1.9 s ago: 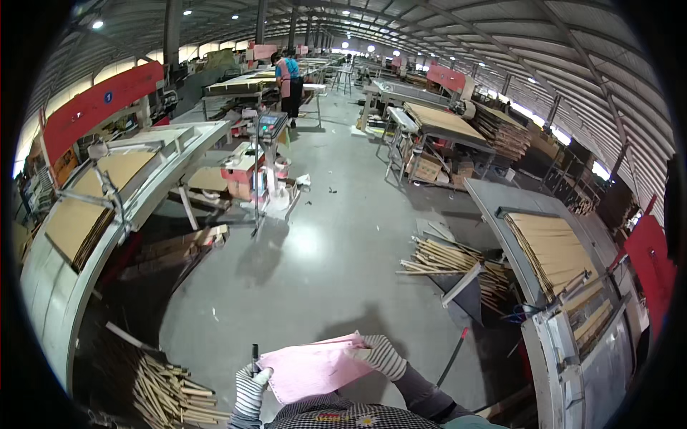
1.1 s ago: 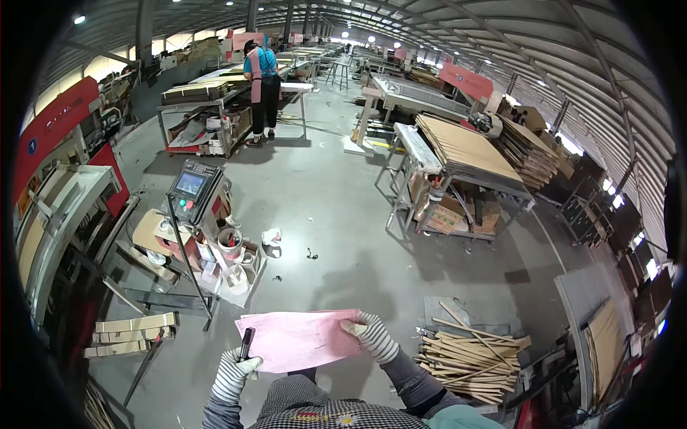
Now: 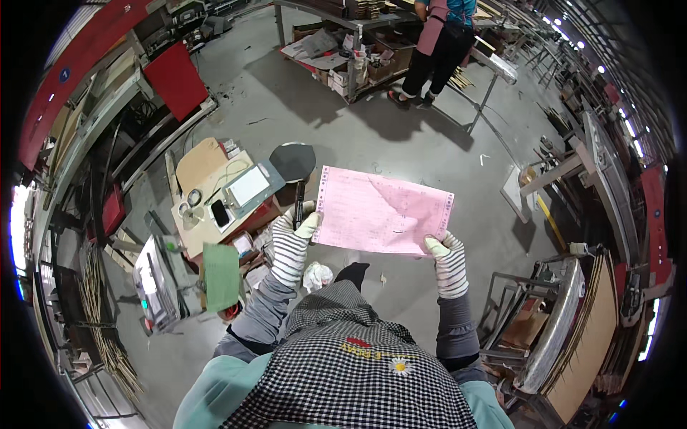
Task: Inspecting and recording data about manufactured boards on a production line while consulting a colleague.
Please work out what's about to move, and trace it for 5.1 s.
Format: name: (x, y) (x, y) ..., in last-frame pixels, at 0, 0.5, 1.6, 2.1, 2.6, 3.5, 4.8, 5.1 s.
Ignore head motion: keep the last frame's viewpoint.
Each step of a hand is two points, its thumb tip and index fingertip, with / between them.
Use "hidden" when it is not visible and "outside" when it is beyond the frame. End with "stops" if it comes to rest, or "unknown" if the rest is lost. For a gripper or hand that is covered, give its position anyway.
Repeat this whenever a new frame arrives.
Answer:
pink paper form: (383, 211) (404, 73) outside outside stops
black marker pen: (298, 205) (357, 67) outside outside outside outside (352, 2) (354, 3)
left hand: (317, 216)/(315, 209) (366, 72)/(363, 70) outside/(332, 1) outside outside outside (348, 1)/(353, 4) (349, 2)/(356, 5)
right hand: (427, 241)/(424, 232) (435, 92)/(449, 83) (370, 2)/(369, 1) outside outside (366, 1)/outside (375, 49)/(378, 51) (361, 96)/(363, 100)

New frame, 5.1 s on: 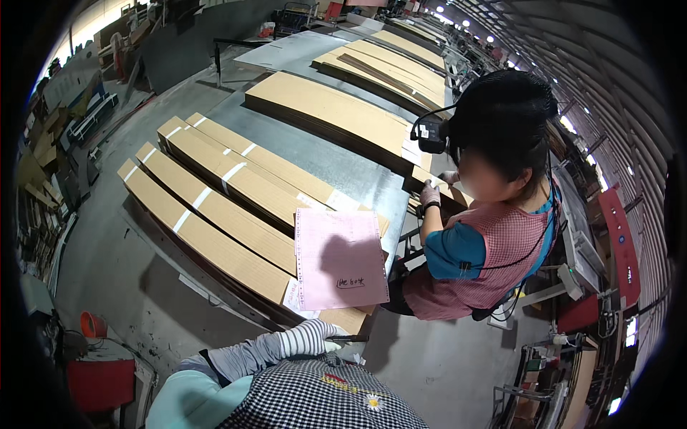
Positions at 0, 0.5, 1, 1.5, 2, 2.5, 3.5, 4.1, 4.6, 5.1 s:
black marker pen: (346, 339) (350, 342) (355, 347) (347, 352) (336, 334) (353, 333) (341, 356) (348, 356) stops
left hand: (337, 349)/(348, 336) (344, 354)/(354, 341) (343, 357)/(356, 346) (339, 359)/(352, 344) (329, 335)/(349, 323) (336, 337)/(362, 329) (331, 362)/(351, 353) stops

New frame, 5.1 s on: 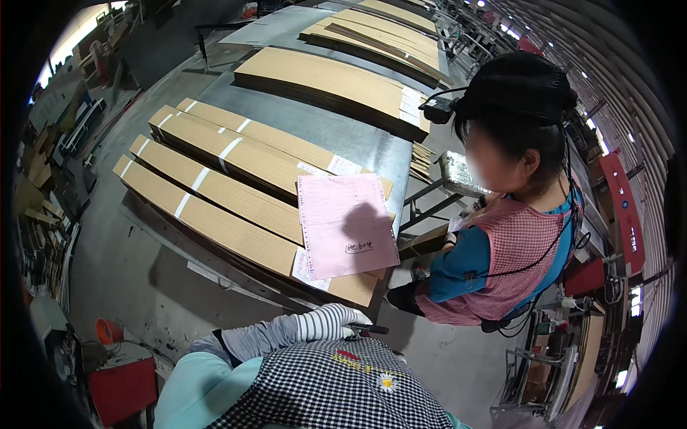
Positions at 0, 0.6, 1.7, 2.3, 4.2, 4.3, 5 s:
black marker pen: (367, 327) (339, 212) (320, 216) (330, 208) (322, 327) (322, 327) (348, 351)
left hand: (347, 335)/(370, 324) (321, 222)/(322, 216) (315, 216)/(315, 214) (316, 212)/(324, 206) (320, 319)/(336, 313) (317, 319)/(333, 313) (330, 349)/(358, 341)
right hand: (380, 352)/(383, 352) (382, 351)/(385, 351) (381, 352)/(384, 354) (377, 352)/(378, 353) (378, 351)/(381, 351) (379, 351)/(381, 351) (380, 377)/(384, 380)

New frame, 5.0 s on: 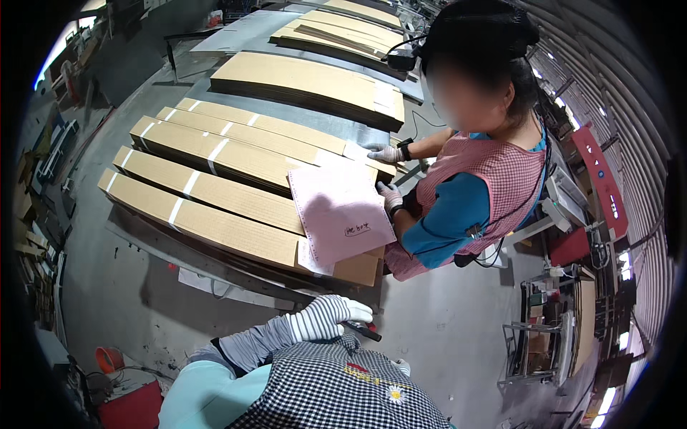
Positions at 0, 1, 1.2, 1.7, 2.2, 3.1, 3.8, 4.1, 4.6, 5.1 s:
black marker pen: (363, 330) (349, 358) (262, 277) (155, 191) (203, 194) (243, 220) (257, 231) (269, 239) (261, 225) (264, 219)
left hand: (344, 331)/(371, 318) (335, 353)/(359, 346) (257, 277)/(272, 267) (173, 191)/(179, 182) (218, 199)/(225, 192) (255, 227)/(265, 222) (269, 239)/(279, 235) (279, 248)/(288, 245) (276, 240)/(284, 235) (278, 234)/(285, 229)
right hand: (388, 362)/(392, 365) (366, 375)/(366, 381) (366, 354)/(367, 358) (347, 310)/(364, 304) (337, 312)/(356, 310) (337, 314)/(354, 308) (336, 313)/(350, 307) (337, 314)/(350, 308) (333, 309)/(343, 303) (334, 309)/(344, 303)

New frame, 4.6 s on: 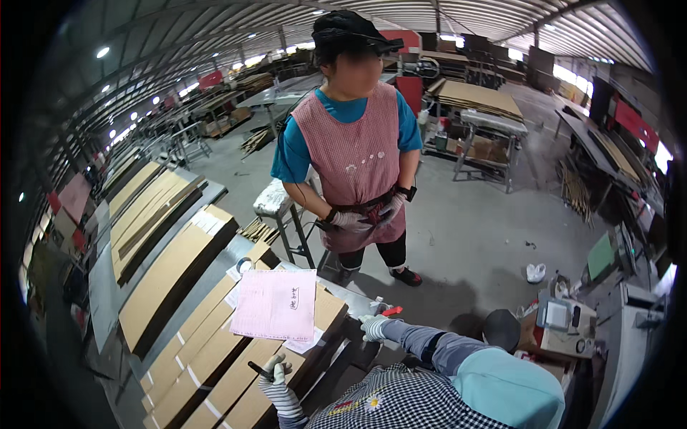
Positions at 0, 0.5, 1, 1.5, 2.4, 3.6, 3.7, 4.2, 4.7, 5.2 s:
pink paper form: (275, 305) (275, 305) (275, 305) (274, 305) (464, 346) (427, 371) (410, 366) (336, 374) (285, 367) (267, 342)
black marker pen: (261, 372) (258, 369) (179, 363) (228, 320) (418, 376) (357, 372) (338, 370) (274, 389) (237, 391) (224, 361)
left hand: (277, 366)/(275, 359) (274, 363)/(272, 356) (193, 355)/(186, 343) (248, 325)/(233, 319) (419, 372)/(429, 366) (378, 379)/(376, 376) (360, 377)/(357, 373) (282, 391)/(284, 393) (246, 389)/(245, 387) (232, 361)/(226, 360)
right hand: (364, 340)/(363, 331) (365, 340)/(364, 330) (368, 338)/(366, 330) (400, 334)/(400, 326) (478, 373)/(496, 348) (470, 350)/(467, 351) (452, 347)/(446, 341) (366, 344)/(362, 342) (320, 347)/(313, 328) (360, 306)/(353, 295)

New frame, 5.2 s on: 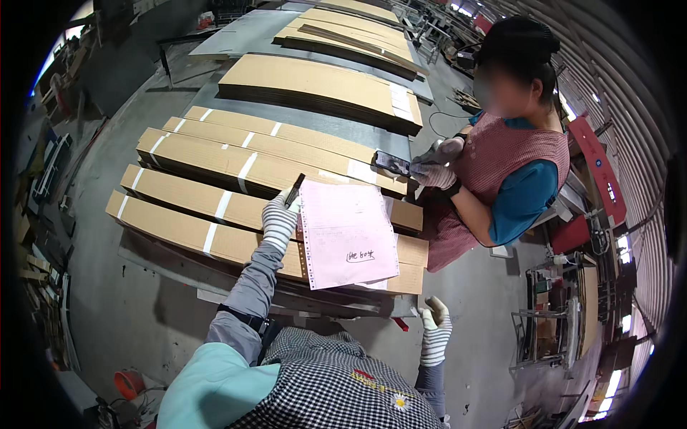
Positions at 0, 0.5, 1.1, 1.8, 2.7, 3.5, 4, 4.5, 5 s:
black marker pen: (294, 191) (256, 218) (281, 220) (278, 217) (279, 215) (282, 214) (276, 219) stops
left hand: (300, 200)/(295, 192) (263, 218)/(265, 212) (283, 224)/(282, 218) stops
right hand: (427, 312)/(434, 299) (419, 305)/(427, 293) (376, 300)/(391, 266) stops

